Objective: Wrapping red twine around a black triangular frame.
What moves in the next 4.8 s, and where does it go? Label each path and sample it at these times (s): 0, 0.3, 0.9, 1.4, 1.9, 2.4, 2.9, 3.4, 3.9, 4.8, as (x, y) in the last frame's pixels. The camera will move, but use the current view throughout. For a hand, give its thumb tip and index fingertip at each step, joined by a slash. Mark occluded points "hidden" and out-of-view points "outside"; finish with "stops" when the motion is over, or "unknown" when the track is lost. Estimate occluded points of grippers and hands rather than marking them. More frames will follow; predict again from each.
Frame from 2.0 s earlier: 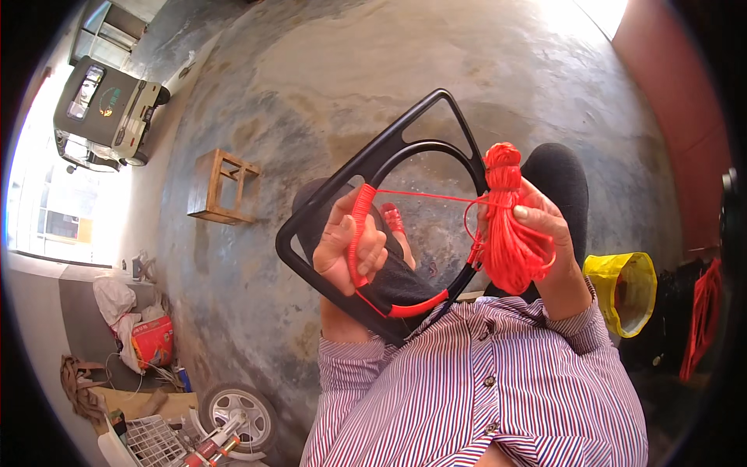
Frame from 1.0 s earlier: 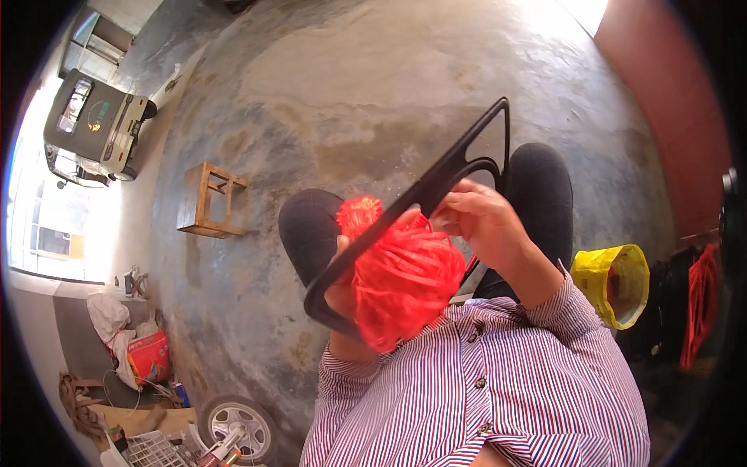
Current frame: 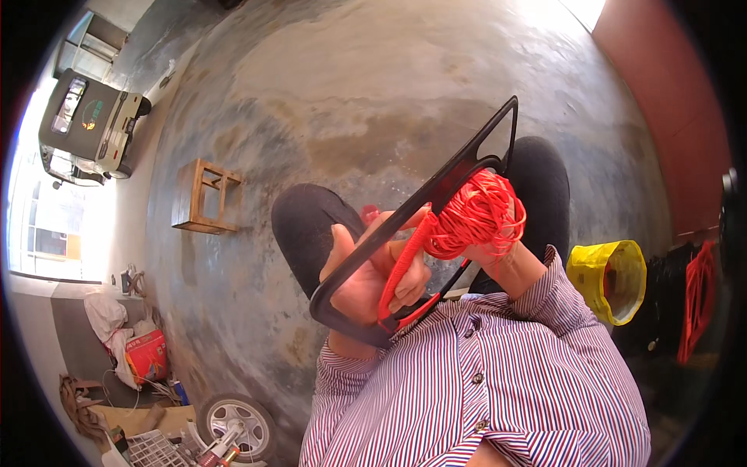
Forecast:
black frame with inner ring: (420, 222) (392, 224) (396, 221) (392, 222) (391, 224) (393, 222) (386, 220) (417, 208) (416, 194) (407, 218)
bundle of red twine: (476, 215) (506, 230) (506, 242) (483, 260) (466, 259) (460, 265) (465, 251) (443, 207) (369, 161) (386, 183)
left hand: (325, 228)/(420, 201) (357, 240)/(385, 191) (366, 238)/(382, 189) (350, 227)/(371, 185) (341, 213)/(367, 182) (338, 208)/(365, 178) (332, 213)/(360, 181) (366, 258)/(376, 214) (368, 275)/(373, 227) (375, 294)/(388, 263)
right hand: (489, 183)/(471, 181) (557, 186)/(520, 182) (544, 219)/(498, 199) (500, 214)/(463, 229) (483, 210)/(454, 215) (473, 215)/(446, 221) (480, 201)/(456, 206) (438, 192)/(427, 176) (436, 122)/(411, 107) (446, 155)/(418, 143)

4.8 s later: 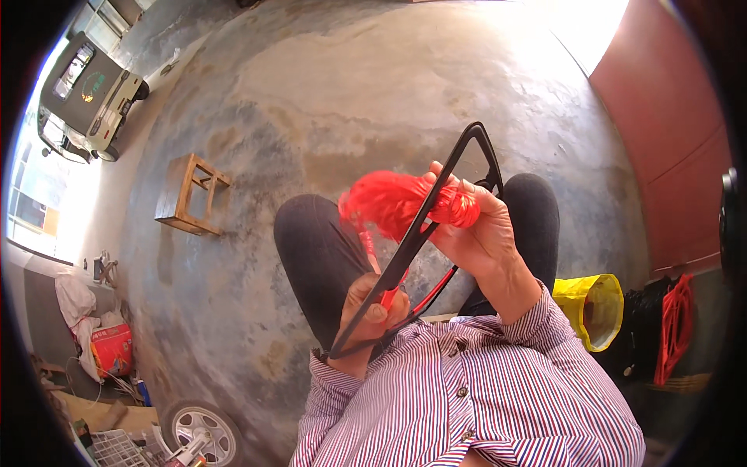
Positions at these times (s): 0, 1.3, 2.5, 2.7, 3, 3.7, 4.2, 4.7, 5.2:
black frame with inner ring: (420, 239) (420, 235) (419, 237) (419, 241) (406, 245) (420, 243) (413, 244) (391, 244) (377, 252)
bundle of red twine: (409, 203) (467, 162) (428, 293) (435, 294) (469, 253) (373, 225) (381, 229) (499, 230) (553, 275)
left hand: (383, 310)/(397, 280) (387, 289)/(398, 265) (389, 257)/(391, 235) (375, 247)/(381, 240) (353, 262)/(360, 258) (376, 266)/(377, 255) (384, 265)/(386, 253) (351, 259)/(347, 248) (333, 254)/(337, 257)
right hand: (469, 184)/(443, 170) (481, 191)/(503, 163) (428, 300)/(407, 277) (438, 292)/(420, 271) (483, 211)/(467, 214) (416, 226)/(391, 195) (381, 248)/(386, 214) (538, 181)/(488, 175) (578, 238)/(538, 252)

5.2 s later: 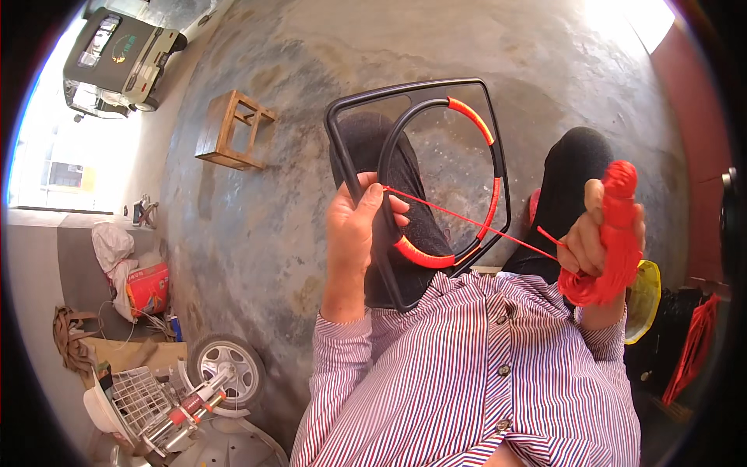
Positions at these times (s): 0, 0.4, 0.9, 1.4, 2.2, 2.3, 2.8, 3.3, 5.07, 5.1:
black frame with inner ring: (425, 184) (437, 181) (479, 181) (483, 181) (447, 181) (442, 181) (445, 182) (498, 188) (451, 181) (445, 180)
bundle of red twine: (612, 239) (522, 202) (448, 165) (449, 152) (582, 254) (584, 252) (555, 202) (482, 166) (542, 213) (543, 209)
left hand: (376, 182)/(381, 186) (393, 185)/(399, 194) (435, 201)/(432, 189) (453, 203)/(446, 171) (409, 184)/(414, 181) (405, 179)/(412, 181) (397, 180)/(406, 189) (462, 210)/(460, 201) (406, 183)/(416, 190) (401, 183)/(411, 190)
right hand: (641, 204)/(599, 209) (510, 190)/(511, 178) (489, 165)/(466, 145) (445, 183)/(464, 141) (622, 226)/(571, 236) (625, 222)/(576, 232) (566, 180)/(552, 170) (480, 168)/(480, 153) (559, 191)/(534, 182) (555, 184)/(535, 177)

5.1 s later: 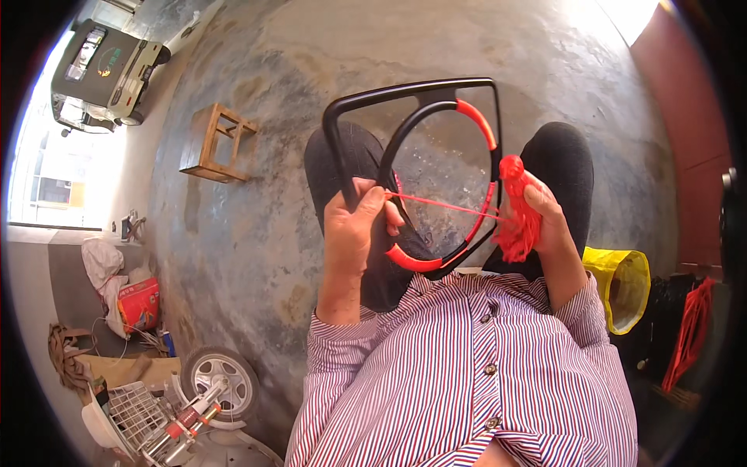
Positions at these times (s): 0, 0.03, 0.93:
black frame with inner ring: (423, 183) (417, 184) (464, 188)
bundle of red twine: (517, 210) (518, 206) (438, 161)
left hand: (378, 188)/(388, 194) (373, 188)/(383, 195) (425, 208)/(430, 201)
right hand: (532, 187)/(507, 179) (529, 180)/(508, 175) (463, 173)/(442, 153)

